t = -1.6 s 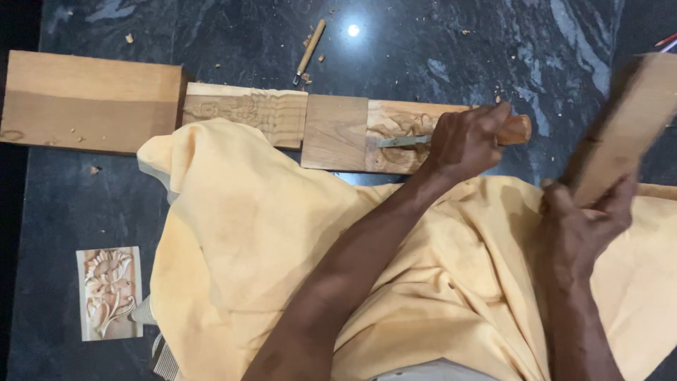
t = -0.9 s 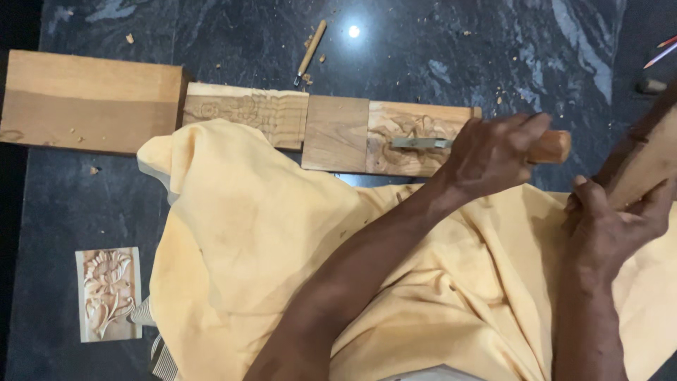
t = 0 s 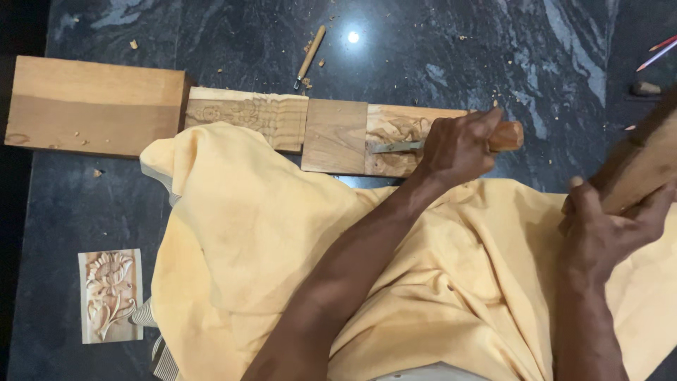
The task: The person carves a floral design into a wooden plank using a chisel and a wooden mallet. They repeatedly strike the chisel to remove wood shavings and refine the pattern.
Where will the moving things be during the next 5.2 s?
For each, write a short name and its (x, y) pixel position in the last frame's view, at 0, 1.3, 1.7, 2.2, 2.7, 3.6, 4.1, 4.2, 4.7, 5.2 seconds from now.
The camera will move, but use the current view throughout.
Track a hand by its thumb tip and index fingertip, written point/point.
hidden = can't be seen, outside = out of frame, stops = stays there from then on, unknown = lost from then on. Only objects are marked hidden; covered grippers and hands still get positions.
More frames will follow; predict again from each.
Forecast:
wooden block mallet: (638, 167) (633, 185) (620, 140) (617, 137) (634, 187) (565, 136) (623, 139) (538, 144) (628, 151) (633, 166)
left hand: (489, 145)/(497, 126) (492, 142)/(502, 118) (486, 143)/(497, 126) (489, 149)/(500, 129) (488, 141)/(499, 108) (486, 141)/(501, 112) (482, 142)/(497, 116) (478, 140)/(493, 112) (505, 152)/(515, 117) (491, 148)/(504, 117)
right hand: (577, 186)/(630, 171) (580, 186)/(633, 181) (540, 195)/(588, 162) (551, 193)/(598, 163) (587, 190)/(622, 187) (535, 187)/(570, 152) (535, 186)/(578, 155) (521, 190)/(561, 150) (565, 184)/(620, 158) (571, 184)/(633, 165)

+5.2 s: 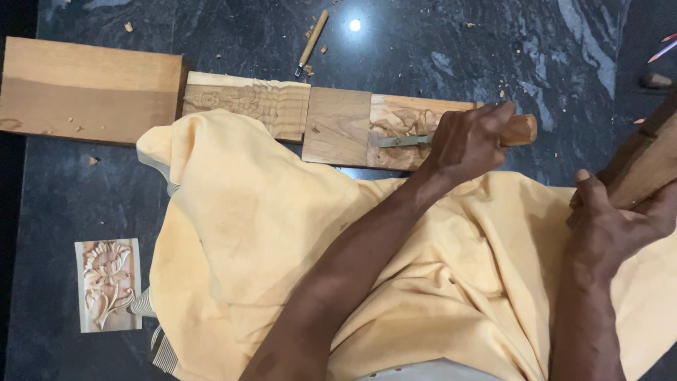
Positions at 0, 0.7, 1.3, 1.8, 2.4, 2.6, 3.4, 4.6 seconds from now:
wooden block mallet: (641, 161) (638, 169) (643, 196) (627, 145) (628, 146) (640, 164) (638, 171) (558, 144)
left hand: (495, 140)/(511, 109) (509, 155)/(522, 122) (501, 144)/(513, 107) (495, 150)/(506, 125) (505, 149)/(518, 118) (496, 140)/(512, 112) (497, 145)/(506, 120) (487, 148)/(504, 120)
right hand: (577, 178)/(641, 160) (581, 183)/(630, 177) (610, 180)/(609, 188) (561, 194)/(601, 179) (556, 199)/(605, 175) (575, 192)/(626, 180) (578, 192)/(631, 181) (530, 194)/(572, 163)

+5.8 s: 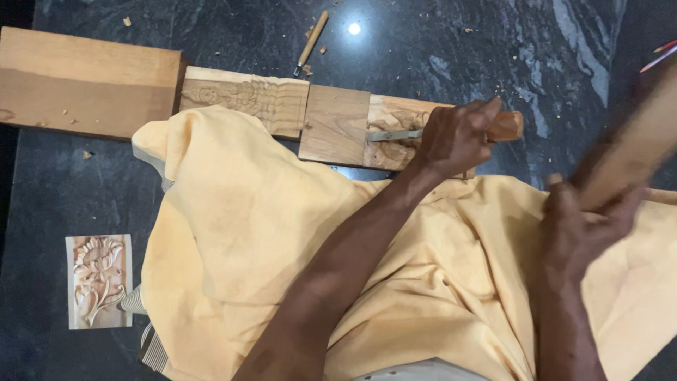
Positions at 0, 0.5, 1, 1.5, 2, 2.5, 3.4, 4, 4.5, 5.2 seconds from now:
chisel with wooden handle: (445, 131) (441, 129) (446, 136) (444, 138) (442, 139) (451, 141) (456, 132) (443, 127) (469, 138) (442, 136)
wooden block mallet: (629, 146) (542, 137) (630, 188) (548, 148) (605, 142) (591, 145) (620, 157) (547, 136) (599, 125) (596, 138)
left hand: (482, 133)/(499, 97) (477, 134)/(496, 99) (485, 142)/(501, 106) (480, 146)/(499, 110) (475, 142)/(490, 122) (494, 148)/(510, 126) (493, 135)/(506, 103) (481, 125)/(494, 108) (508, 140)/(524, 120) (477, 144)/(494, 107)
right hand: (527, 185)/(579, 152) (509, 190)/(552, 150) (581, 187)/(627, 188) (517, 192)/(547, 170) (514, 194)/(555, 164) (525, 190)/(559, 171) (553, 184)/(624, 161) (514, 185)/(570, 144) (527, 181)/(578, 144) (510, 191)/(564, 155)

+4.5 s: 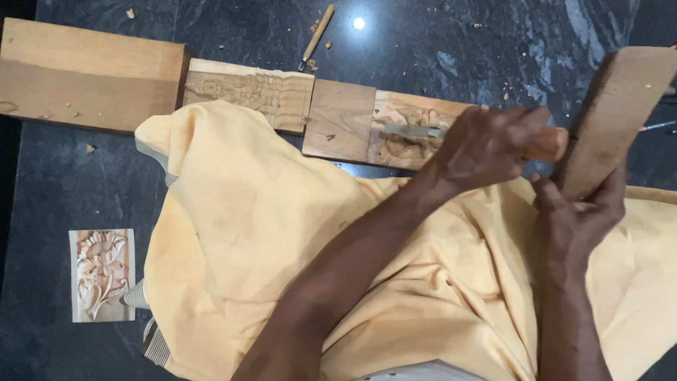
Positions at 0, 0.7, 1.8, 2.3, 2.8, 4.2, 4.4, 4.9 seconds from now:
chisel with wooden handle: (476, 137) (448, 134) (461, 150) (458, 148) (456, 147) (455, 142) (450, 142) (459, 143)
wooden block mallet: (610, 125) (607, 138) (634, 155) (628, 153) (610, 150) (639, 173) (571, 152) (642, 163)
left hand: (515, 139)/(532, 118) (483, 143)/(502, 105) (503, 160)/(517, 126) (497, 155)/(510, 130) (497, 158)/(509, 134) (492, 150)/(507, 118) (489, 152)/(508, 114) (500, 156)/(519, 125)
right hand: (534, 181)/(588, 144) (517, 191)/(573, 155) (550, 198)/(600, 180) (540, 205)/(603, 177) (542, 204)/(593, 176) (555, 196)/(594, 180) (536, 198)/(582, 169) (559, 196)/(619, 176)

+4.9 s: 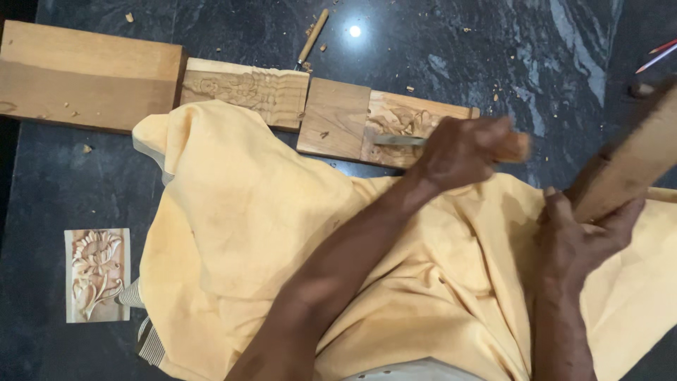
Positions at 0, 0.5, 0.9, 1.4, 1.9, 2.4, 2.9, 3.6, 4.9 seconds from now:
chisel with wooden handle: (452, 143) (444, 133) (441, 135) (437, 136) (438, 130) (437, 128) (452, 156) (448, 149) (444, 142)
wooden block mallet: (626, 159) (623, 181) (616, 156) (541, 145) (629, 175) (538, 139) (605, 140) (582, 147) (624, 155)
left hand: (491, 155)/(509, 124) (479, 139)/(496, 100) (478, 142)/(495, 103) (471, 144)/(488, 117) (477, 134)/(489, 106) (480, 134)/(495, 116) (496, 155)/(514, 152) (481, 158)/(501, 129) (485, 150)/(492, 129)
right hand: (548, 193)/(605, 172) (560, 194)/(635, 182) (527, 184)/(562, 170) (501, 197)/(539, 161) (565, 194)/(639, 176) (505, 190)/(549, 151) (530, 188)/(577, 158) (524, 201)/(572, 173) (547, 196)/(602, 177)

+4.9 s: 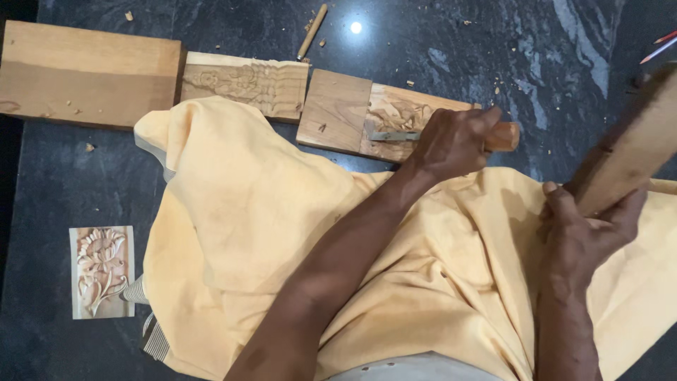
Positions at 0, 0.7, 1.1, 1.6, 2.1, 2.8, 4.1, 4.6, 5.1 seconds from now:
chisel with wooden handle: (445, 137) (448, 139) (443, 136) (443, 138) (437, 139) (462, 136) (440, 130) (324, 28) (285, 109)
wooden block mallet: (627, 146) (615, 139) (547, 141) (624, 150) (542, 144) (603, 140) (580, 131) (533, 116) (490, 69)
wooden plank with floral carving: (387, 123) (387, 123) (387, 123) (387, 123) (387, 123) (387, 123) (387, 123) (387, 123) (385, 105)
left hand: (486, 144)/(493, 123) (492, 149)/(504, 120) (480, 145)/(491, 120) (477, 148)/(493, 120) (473, 149)/(491, 121) (496, 146)/(511, 137) (473, 137)/(488, 111) (385, 16)/outside (346, 129)/(330, 66)
right hand: (549, 189)/(604, 169) (539, 189)/(596, 165) (522, 194)/(567, 164) (538, 187)/(591, 166) (504, 191)/(555, 149) (523, 184)/(572, 158) (511, 186)/(567, 153) (490, 159)/(503, 152) (463, 115)/(493, 100)

